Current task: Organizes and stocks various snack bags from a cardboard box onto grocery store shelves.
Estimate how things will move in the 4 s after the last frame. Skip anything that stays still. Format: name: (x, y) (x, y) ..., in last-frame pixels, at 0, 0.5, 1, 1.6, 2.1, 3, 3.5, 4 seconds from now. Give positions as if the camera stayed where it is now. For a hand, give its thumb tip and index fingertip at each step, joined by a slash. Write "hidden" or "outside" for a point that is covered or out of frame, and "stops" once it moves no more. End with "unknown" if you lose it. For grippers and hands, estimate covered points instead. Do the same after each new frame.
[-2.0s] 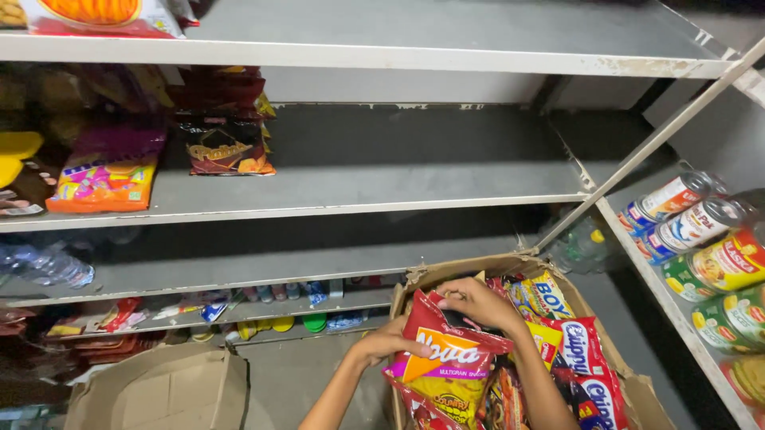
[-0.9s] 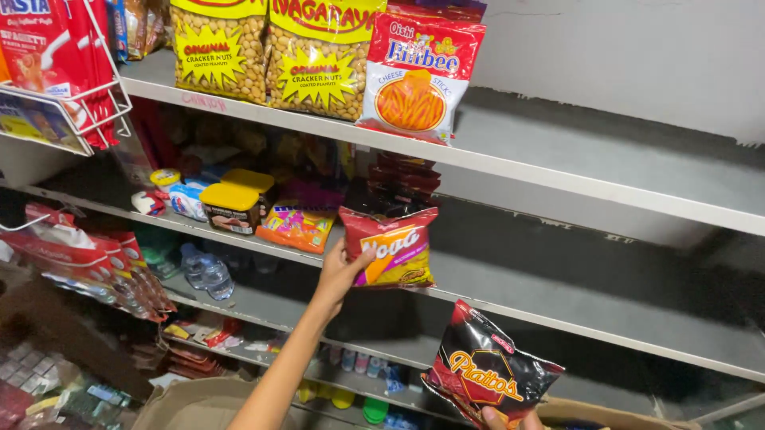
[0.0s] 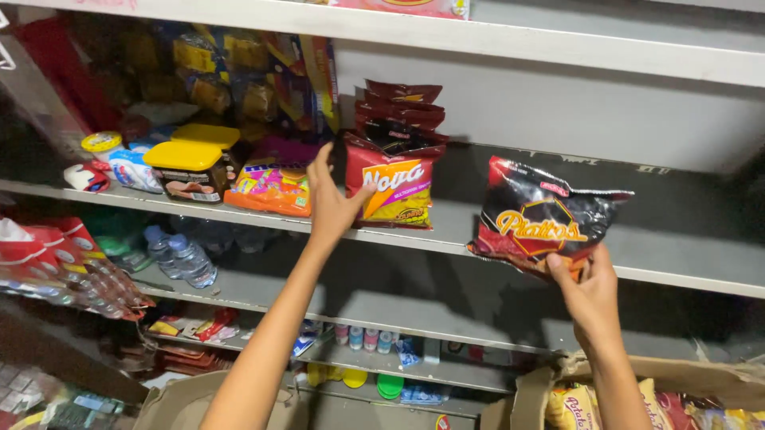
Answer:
red Nova snack bag: (393, 183) (381, 196) stops
black Piattos snack bag: (544, 221) (487, 157) (471, 120) (482, 123) (497, 128) stops
small yellow snack packet: hidden hidden hidden hidden outside (618, 428) outside outside
left hand: (373, 182)/(338, 149) (492, 208)/(477, 180) (481, 173)/(461, 145) (488, 169)/(473, 142) (617, 239)/(615, 208) outside outside outside/(597, 412)
right hand: (550, 256)/(566, 236) (495, 182)/(510, 172) (474, 144)/(497, 132) (517, 162)/(536, 143) (703, 268)/(715, 234) outside outside outside

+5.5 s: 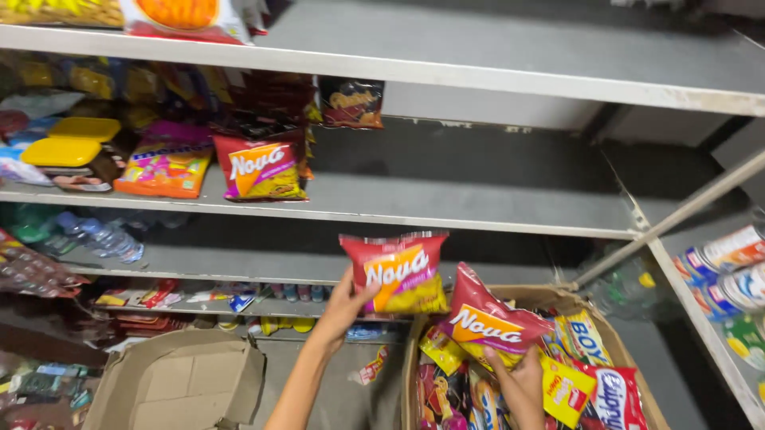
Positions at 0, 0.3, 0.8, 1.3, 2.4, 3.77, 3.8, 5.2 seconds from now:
red Nova snack bag: (397, 274) (364, 185) (353, 134) (350, 103) (328, 89) hidden hidden hidden
red Nova snack bag: (490, 322) (489, 291) (460, 213) (438, 178) (360, 122) (349, 134) stops
left hand: (378, 285)/(372, 262) (348, 198)/(341, 185) (335, 139)/(328, 131) (338, 114)/(312, 92) (338, 156)/(309, 116) (387, 224)/(380, 193) (387, 227)/(380, 196) (451, 425)/(455, 423)
right hand: (487, 348)/(506, 327) (477, 315)/(501, 290) (433, 236)/(455, 216) (412, 207)/(429, 189) (355, 140)/(355, 128) (440, 273)/(452, 244) (445, 280)/(458, 251) (502, 410)/(512, 394)

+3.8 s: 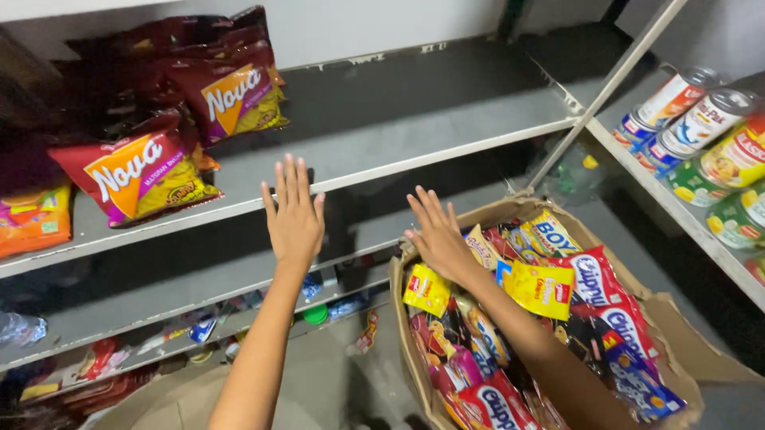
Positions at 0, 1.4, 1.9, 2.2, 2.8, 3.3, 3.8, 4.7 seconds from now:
red Nova snack bag: hidden (475, 397) (487, 381) (464, 372) (466, 388) (468, 392) outside (374, 326)
black Piattos snack bag: hidden hidden hidden hidden (516, 411) (531, 414) (570, 383) (371, 265)
left hand: (323, 194)/(300, 159) (460, 377)/(464, 373) (510, 381)/(506, 351) (481, 357)/(470, 339) (466, 375)/(467, 358) (467, 380)/(467, 355) outside/(525, 417) (352, 340)/(351, 305)
right hand: (408, 233)/(412, 196) (507, 345)/(511, 325) (527, 374)/(522, 353) (522, 396)/(531, 388) (525, 418)/(527, 412) (531, 411)/(534, 383) (554, 358)/(531, 332) (427, 317)/(421, 280)

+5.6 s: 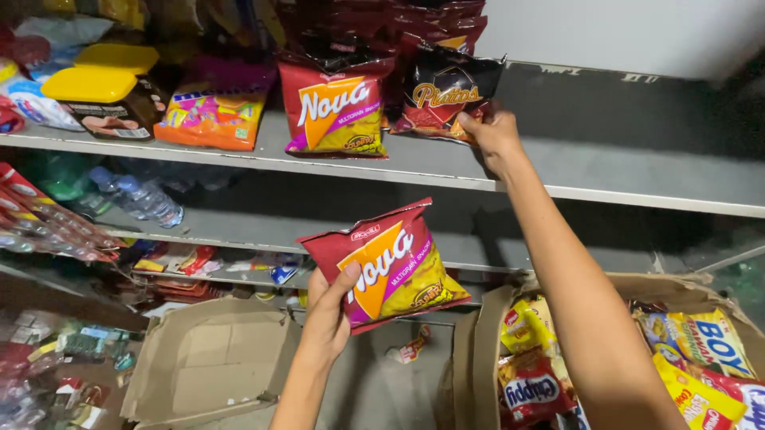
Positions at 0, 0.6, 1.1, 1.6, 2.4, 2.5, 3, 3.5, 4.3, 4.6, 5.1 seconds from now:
red Nova snack bag: (385, 265) (448, 137) (450, 128) (422, 128) stops
black Piattos snack bag: (447, 96) (441, 67) stops
blue Piattos snack bag: hidden hidden hidden hidden outside outside outside outside outside outside (666, 395)
left hand: (353, 266)/(360, 246) (422, 127)/(407, 117) (412, 124)/(388, 70) (406, 127)/(363, 72) (480, 312)/(477, 273) (507, 343)/(509, 306) outside outside outside outside outside/(509, 415)
right hand: (459, 115)/(467, 98) (513, 128)/(493, 115) (460, 158)/(484, 117) (422, 161)/(460, 112) (561, 348)/(592, 321) (617, 397)/(650, 373) outside outside outside outside outside/(623, 422)

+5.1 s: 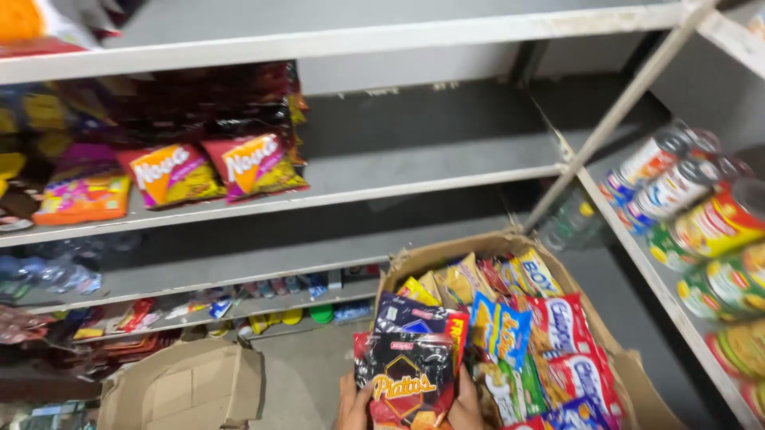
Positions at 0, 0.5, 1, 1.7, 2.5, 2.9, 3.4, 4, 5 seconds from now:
black Piattos snack bag: (406, 382) (323, 263) (341, 186) (338, 172) (333, 83) (327, 75) (326, 78) (336, 91) (336, 91)
blue Piattos snack bag: (421, 320) (389, 195) (351, 88) (317, 49) (317, 49) (317, 49) (317, 49) (317, 49) hidden
light blue and orange snack packet: (500, 331) (500, 331) (500, 331) (500, 331) (500, 331) (500, 331) (500, 331) (500, 331) (468, 324)
left hand: (373, 385)/(367, 373) (282, 269)/(283, 262) (302, 190)/(303, 182) (295, 173)/(300, 170) (336, 117)/(297, 88) (334, 118)/(317, 97) (334, 119)/(318, 99) (382, 188)/(368, 155) (463, 322)/(474, 306)
right hand: (430, 384)/(439, 352) (420, 228)/(424, 213) (382, 102)/(386, 91) (368, 67)/(374, 65) (349, 109)/(347, 98) (349, 106)/(362, 99) (377, 113)/(378, 94) (442, 213)/(448, 184) (481, 343)/(496, 324)

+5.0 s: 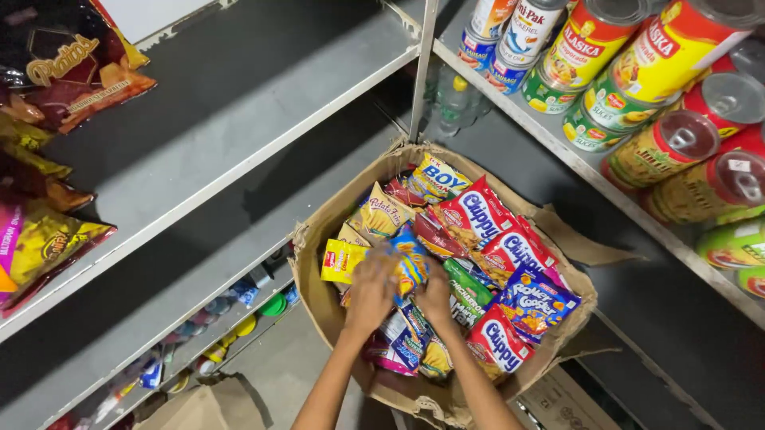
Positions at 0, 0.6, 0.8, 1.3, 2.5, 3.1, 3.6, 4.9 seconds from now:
red Nova snack bag: hidden (401, 257) (404, 264) (373, 302) (312, 302) (273, 316) (212, 266) (84, 58)
red Nova snack bag: hidden hidden hidden hidden (370, 323) (358, 314) (372, 252) (246, 104)
light blue and orange snack packet: (406, 260) (348, 255) (341, 257) (341, 257) (341, 257) hidden hidden hidden
left hand: (393, 278)/(397, 255) (362, 292)/(356, 265) (374, 286)/(358, 258) (367, 319)/(356, 289) (341, 334)/(336, 317) (333, 351)/(316, 326) (217, 295)/(142, 267) (85, 99)/(41, 86)
right hand: (424, 277)/(430, 252) (420, 278)/(428, 258) (436, 256)/(437, 253) (411, 259)/(408, 257) (355, 285)/(352, 280) (377, 327)/(376, 291) (389, 267)/(385, 233) (262, 121)/(257, 101)

